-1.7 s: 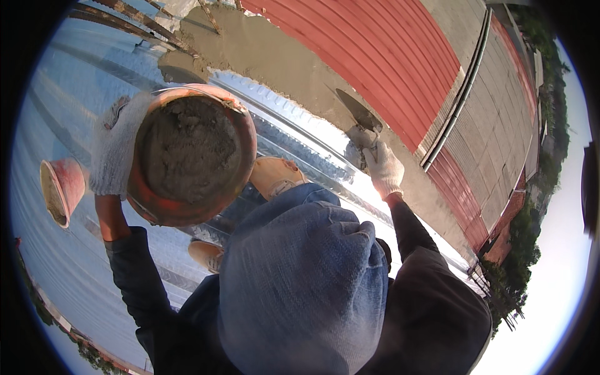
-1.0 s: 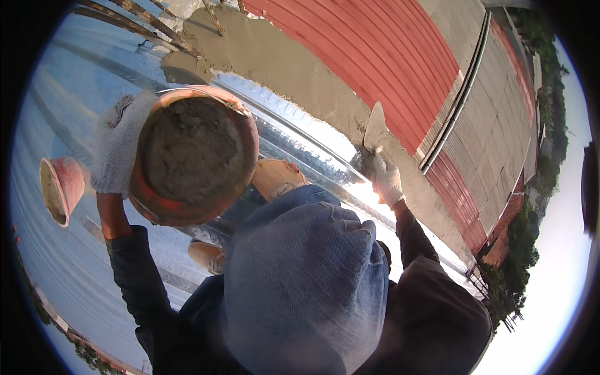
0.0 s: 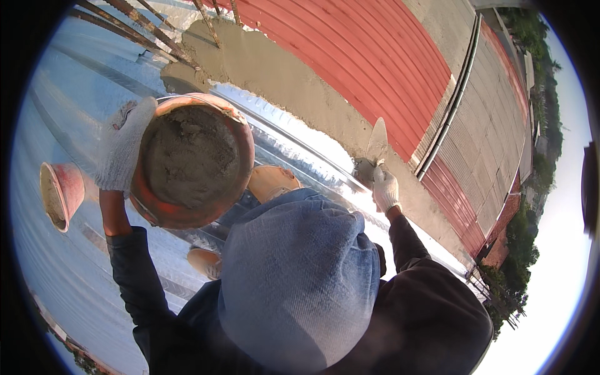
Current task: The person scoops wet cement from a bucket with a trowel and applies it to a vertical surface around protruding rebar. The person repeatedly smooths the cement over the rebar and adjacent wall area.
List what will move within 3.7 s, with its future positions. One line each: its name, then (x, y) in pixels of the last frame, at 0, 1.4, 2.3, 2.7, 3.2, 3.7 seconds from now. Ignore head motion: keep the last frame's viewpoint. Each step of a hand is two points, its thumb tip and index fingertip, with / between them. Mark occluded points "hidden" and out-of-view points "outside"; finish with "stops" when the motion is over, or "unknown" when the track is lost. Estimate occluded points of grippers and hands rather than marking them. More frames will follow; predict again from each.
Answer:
orange bucket of cement: (191, 160) (223, 164) (215, 171) (207, 171) (199, 184) (153, 187)
metal trowel with wooden handle: (378, 150) (251, 137) (256, 148) (238, 179) (215, 186) (180, 175)
left hand: (143, 107)/(149, 108) (203, 151)/(190, 126) (211, 182)/(200, 157) (191, 170)/(187, 148) (147, 203)/(145, 187) (97, 209)/(111, 207)
right hand: (375, 168)/(374, 181) (271, 166)/(281, 155) (284, 180)/(299, 171) (262, 201)/(272, 189) (248, 212)/(262, 196) (211, 193)/(227, 185)

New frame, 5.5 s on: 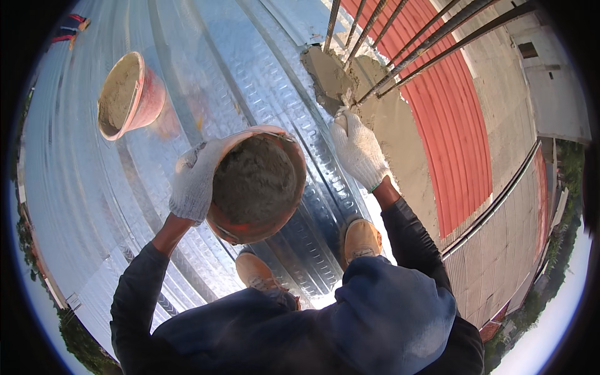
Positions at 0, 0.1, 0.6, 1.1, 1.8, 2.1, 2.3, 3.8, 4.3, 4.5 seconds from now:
metal trowel with wooden handle: (345, 96) (329, 76) (350, 87) (358, 115) (358, 123) (339, 110) (362, 115) (366, 130) (369, 145) (391, 142)
left hand: (214, 148)/(223, 144) (214, 143)/(224, 140) (205, 144)/(214, 141) (203, 141)/(214, 139) (202, 138)/(211, 143) (204, 138)/(212, 141) (202, 139)/(210, 141) (206, 139)/(215, 143) (198, 140)/(207, 140) (200, 141)/(207, 139)
right hand: (339, 124)/(341, 125) (322, 101)/(327, 101) (337, 121)/(344, 118) (363, 146)/(365, 147) (358, 162)/(358, 163) (360, 129)/(349, 131) (377, 139)/(366, 139) (376, 160)/(365, 169) (379, 174)/(374, 185) (385, 175)/(385, 188)

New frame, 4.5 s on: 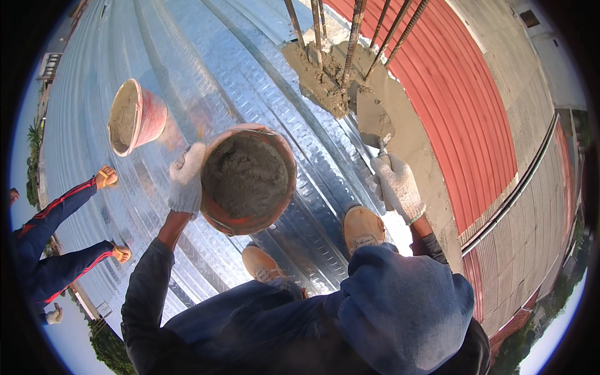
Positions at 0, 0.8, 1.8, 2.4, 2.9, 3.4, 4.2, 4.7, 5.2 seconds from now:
metal trowel with wooden handle: (377, 127) (358, 95) (345, 82) (357, 73) (363, 75) (341, 72) (338, 70) (352, 67) (359, 135)
right hand: (374, 161)/(378, 175) (363, 118)/(370, 110) (355, 97)/(360, 89) (371, 92)/(374, 81) (360, 102)/(364, 105) (354, 82)/(357, 101) (350, 71)/(357, 91) (358, 88)/(372, 86) (375, 170)/(379, 176)

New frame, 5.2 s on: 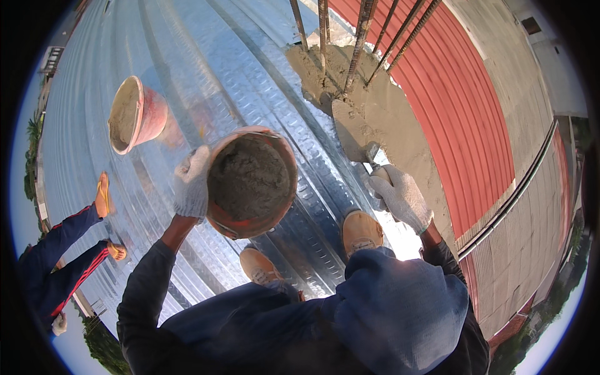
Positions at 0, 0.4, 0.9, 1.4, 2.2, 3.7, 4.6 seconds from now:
metal trowel with wooden handle: (360, 140) (323, 91) (359, 135) (323, 112) (368, 137) (370, 113) (371, 163)
left hand: (202, 149)/(212, 153) (202, 152)/(212, 155) (200, 152)/(210, 156) (196, 156)/(202, 153) (198, 151)/(207, 152) (196, 155)/(206, 154) (197, 146)/(200, 146)
right hand: (375, 175)/(379, 181) (332, 111)/(339, 131) (370, 168)/(374, 182) (332, 153)/(339, 147) (374, 173)/(379, 175) (377, 127)/(381, 139) (383, 197)/(385, 198)

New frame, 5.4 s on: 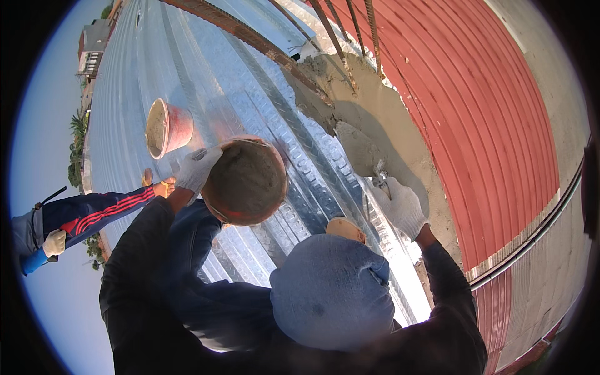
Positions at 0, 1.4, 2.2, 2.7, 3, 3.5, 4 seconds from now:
orange bucket of cement: (244, 180) (218, 120) (187, 118) (195, 115) (199, 109) (196, 104) (204, 109)
metal trowel with wooden handle: (366, 157) (313, 142) (186, 85) (202, 75) (214, 84) (200, 105) (229, 80)
left hand: (213, 153)/(215, 155) (229, 148)/(232, 143) (184, 143)/(195, 136) (185, 137)/(194, 131) (187, 129)/(195, 123) (175, 111)/(184, 105) (171, 107)/(181, 110)
right hand: (372, 191)/(385, 193) (323, 165)/(336, 172) (185, 98)/(196, 98) (202, 81)/(211, 71) (218, 92)/(227, 85) (206, 117)/(220, 117) (228, 100)/(237, 108)

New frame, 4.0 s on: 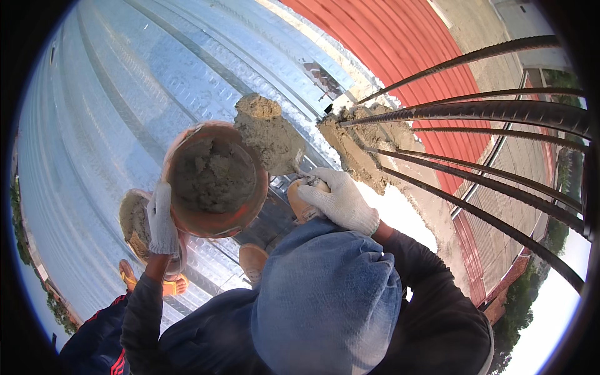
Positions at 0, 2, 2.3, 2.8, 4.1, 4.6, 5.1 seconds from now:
metal trowel with wooden handle: (284, 152) (237, 178) (233, 140) (248, 193) (235, 191) (220, 149) (248, 177)
left hand: (163, 189)/(172, 185) (179, 189)/(184, 175) (172, 180)/(181, 166) (174, 182)/(180, 169) (178, 186)/(184, 171) (169, 182)/(175, 172) (185, 191)/(188, 174)
right hand: (306, 188)/(312, 194) (276, 184)/(277, 177) (276, 158)/(278, 152) (296, 196)/(292, 187) (277, 201)/(277, 190) (249, 174)/(253, 167) (270, 193)/(289, 184)

